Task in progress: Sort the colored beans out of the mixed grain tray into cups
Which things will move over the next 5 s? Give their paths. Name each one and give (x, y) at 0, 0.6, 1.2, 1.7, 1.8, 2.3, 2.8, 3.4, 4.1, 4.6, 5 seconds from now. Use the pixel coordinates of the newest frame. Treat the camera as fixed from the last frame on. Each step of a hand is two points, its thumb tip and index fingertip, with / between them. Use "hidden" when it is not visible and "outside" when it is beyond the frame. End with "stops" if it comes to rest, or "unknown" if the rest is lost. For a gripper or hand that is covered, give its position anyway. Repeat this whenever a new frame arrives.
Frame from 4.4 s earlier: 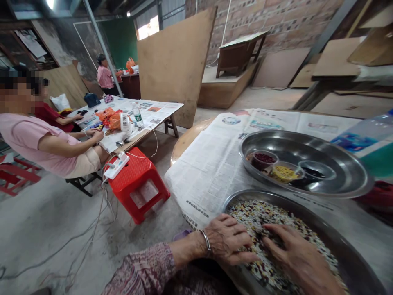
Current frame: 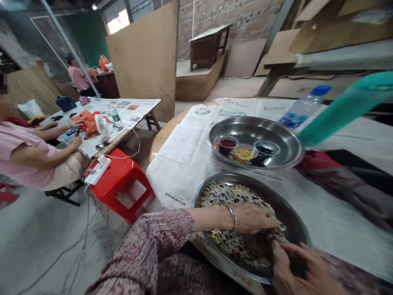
left hand: (263, 226)/(274, 229) (232, 235)/(239, 214) (247, 216)/(244, 197) (232, 200)/(245, 200) (231, 205)/(239, 201) (257, 233)/(261, 236) (241, 215)/(243, 214) (239, 199)/(237, 199) (252, 215)/(255, 215) (216, 212)/(216, 214) (217, 213)/(217, 204)
right hand: (280, 243)/(281, 247) (278, 243)/(278, 244) (277, 243)/(277, 244) (278, 243)/(278, 244) (278, 243)/(279, 244) (280, 243)/(279, 244) (284, 244)/(282, 241) (297, 250)/(288, 240) (293, 249)/(287, 241) (267, 230)/(266, 220) (224, 199)/(230, 191)

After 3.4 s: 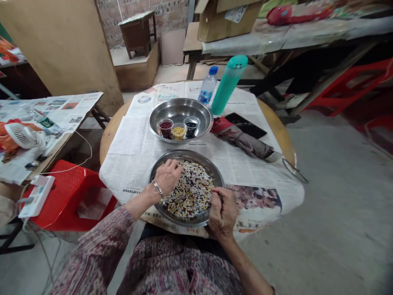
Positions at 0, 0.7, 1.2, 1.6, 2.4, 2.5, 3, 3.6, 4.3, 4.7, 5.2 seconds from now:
left hand: (181, 173)/(180, 174) (190, 182)/(193, 181) (165, 192)/(166, 194) (166, 193)/(165, 185) (160, 167)/(163, 165) (160, 167)/(163, 165) (160, 167)/(163, 166) (158, 166)/(164, 165) stops
right hand: (215, 196)/(211, 191) (213, 196)/(210, 192) (199, 190)/(198, 182) (170, 178)/(174, 169) (190, 181)/(189, 177) (180, 181)/(180, 173) (196, 181)/(191, 177) (182, 213)/(178, 218) (171, 186)/(170, 188) (194, 187)/(190, 179) (164, 195)/(159, 196)

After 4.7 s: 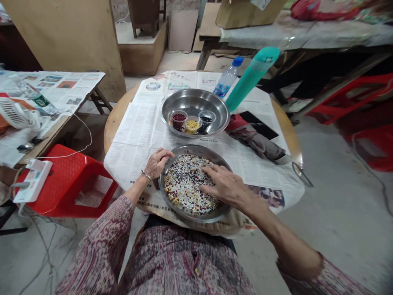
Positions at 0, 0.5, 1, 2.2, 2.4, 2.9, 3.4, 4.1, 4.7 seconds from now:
right hand: (204, 182)/(200, 174) (175, 189)/(169, 190) (196, 166)/(191, 161) (180, 190)/(179, 190) (207, 183)/(202, 184) (199, 178)/(190, 174) (190, 201)/(185, 205) (181, 175)/(175, 170) (198, 165)/(195, 166)

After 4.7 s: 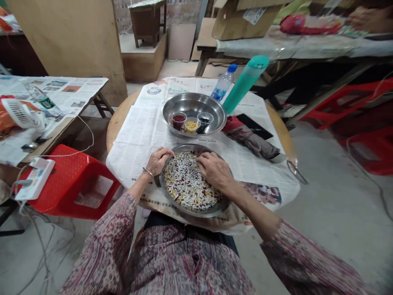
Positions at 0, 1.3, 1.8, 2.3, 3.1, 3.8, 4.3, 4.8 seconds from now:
right hand: (198, 163)/(195, 165) (167, 176)/(167, 174) (210, 195)/(205, 200) (185, 177)/(178, 173) (195, 172)/(193, 169) (182, 170)/(181, 170) (206, 178)/(201, 181) (188, 191)/(183, 189)

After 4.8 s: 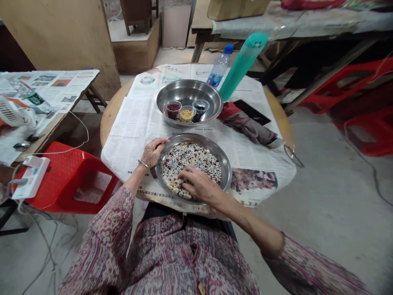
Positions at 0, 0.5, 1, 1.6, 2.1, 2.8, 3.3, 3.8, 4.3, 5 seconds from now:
pinch of yellow beans: hidden hidden hidden hidden hidden hidden hidden (184, 149) (188, 109) (187, 115)
right hand: (184, 181)/(179, 179) (190, 169)/(186, 166) (191, 168)/(185, 170) (184, 179)/(179, 181) (198, 166)/(193, 168) (191, 157)/(194, 164) (192, 155)/(185, 159) (192, 153)/(184, 154) (191, 111)/(187, 112) (188, 115)/(185, 117)

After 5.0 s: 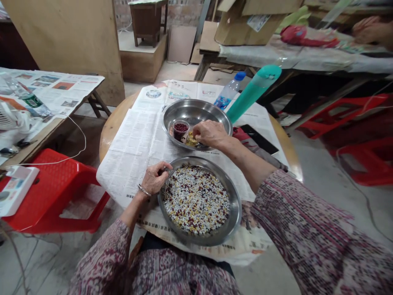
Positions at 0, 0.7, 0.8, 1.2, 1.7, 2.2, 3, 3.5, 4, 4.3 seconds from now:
left hand: (166, 173)/(171, 170) (166, 171)/(171, 169) (166, 171)/(171, 169) (166, 169)/(170, 168) (197, 196)/(198, 182) (203, 226)/(210, 229) (212, 200)/(217, 200) (206, 196)/(218, 194) (189, 223)/(202, 201) (200, 190)/(206, 189)
right hand: (196, 136)/(193, 137) (185, 203)/(181, 205) (195, 190)/(189, 190) (197, 199)/(190, 197) (217, 209)/(210, 205) (226, 214)/(215, 209) (228, 214)/(220, 212) (230, 217)/(227, 217) stops

